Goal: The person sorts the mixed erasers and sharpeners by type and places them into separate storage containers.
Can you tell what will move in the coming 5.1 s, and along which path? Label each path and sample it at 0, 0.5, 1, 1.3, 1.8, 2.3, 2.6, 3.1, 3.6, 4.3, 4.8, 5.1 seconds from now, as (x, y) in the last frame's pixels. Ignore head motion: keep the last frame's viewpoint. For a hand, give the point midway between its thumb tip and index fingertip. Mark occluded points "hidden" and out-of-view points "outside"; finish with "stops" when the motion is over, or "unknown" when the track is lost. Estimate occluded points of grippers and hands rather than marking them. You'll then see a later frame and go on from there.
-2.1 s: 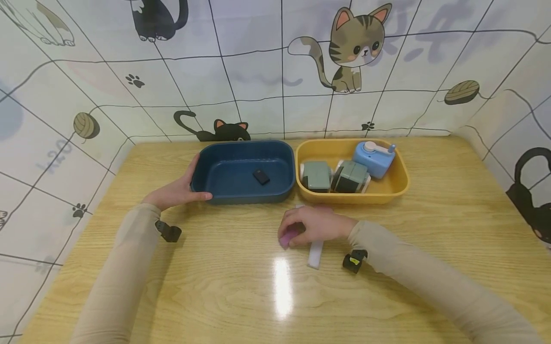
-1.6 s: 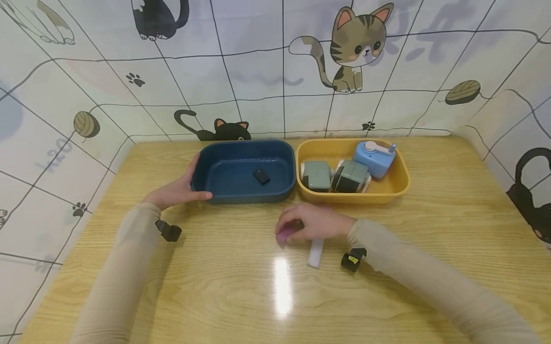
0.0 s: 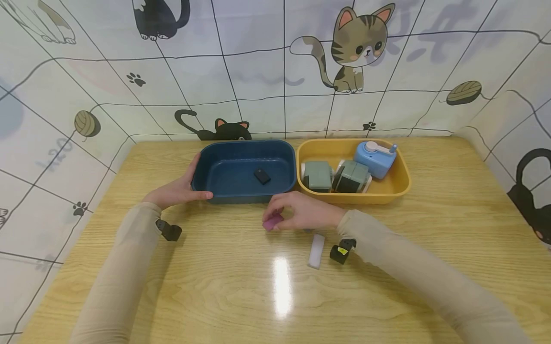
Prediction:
pink-purple eraser: (273, 223) (266, 220) (252, 216) (248, 213) (242, 207) (237, 204) (236, 201) (237, 193) (236, 184) (247, 176) (251, 171) (253, 169)
right hand: (271, 227) (264, 224) (251, 221) (247, 218) (241, 212) (237, 208) (236, 205) (236, 196) (237, 187) (248, 178) (252, 173) (253, 170)

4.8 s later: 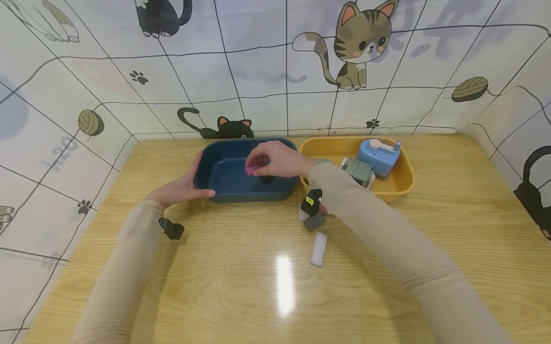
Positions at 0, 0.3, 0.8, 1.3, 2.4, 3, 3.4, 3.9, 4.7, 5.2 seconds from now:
pink-purple eraser: (253, 169) (255, 167) (258, 165) (262, 166) (273, 174) (275, 176) stops
right hand: (254, 171) (255, 168) (259, 167) (265, 166) (273, 172) (273, 169) (272, 170) (273, 172) (281, 176) (286, 182)

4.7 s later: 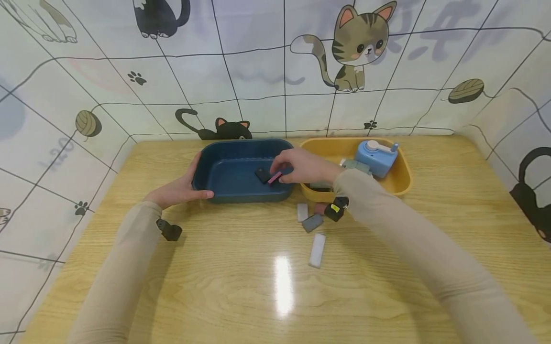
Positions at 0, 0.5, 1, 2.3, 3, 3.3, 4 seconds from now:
right hand: (279, 178) (284, 184) (289, 191) (296, 211) (303, 224) (308, 227) (313, 226)

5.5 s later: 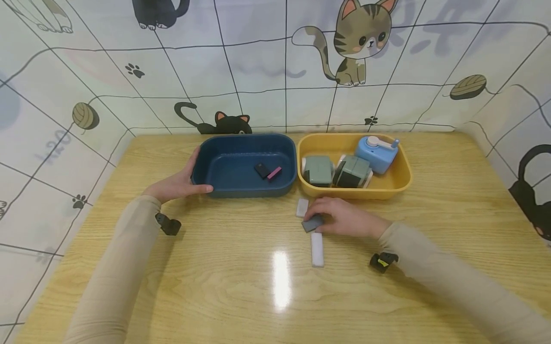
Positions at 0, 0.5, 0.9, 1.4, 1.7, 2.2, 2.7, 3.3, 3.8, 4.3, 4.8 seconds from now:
gray eraser: (313, 223) (312, 223) (311, 223) (303, 222) (299, 221) (293, 219) (286, 217) (279, 215) (277, 212) (271, 208) (263, 202)
right hand: (314, 226) (312, 226) (310, 226) (303, 226) (299, 224) (293, 222) (285, 219) (279, 218) (277, 215) (272, 211) (264, 205)

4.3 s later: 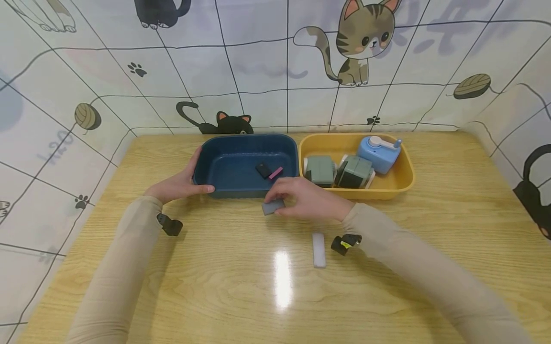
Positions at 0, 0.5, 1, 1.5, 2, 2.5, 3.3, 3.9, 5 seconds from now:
gray eraser: (274, 206) (266, 201) (260, 194) (255, 190) (249, 185) (247, 181) (248, 176) (253, 183) (253, 183)
right hand: (274, 209) (266, 204) (260, 196) (255, 192) (249, 186) (247, 182) (249, 177) (249, 181) (268, 182)

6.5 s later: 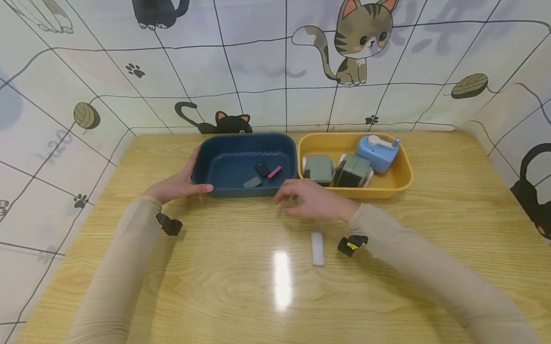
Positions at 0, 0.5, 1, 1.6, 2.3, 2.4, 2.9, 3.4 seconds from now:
right hand: (282, 208) (288, 216) (298, 229) (312, 236) (319, 245) (320, 247) (316, 246) (313, 244)

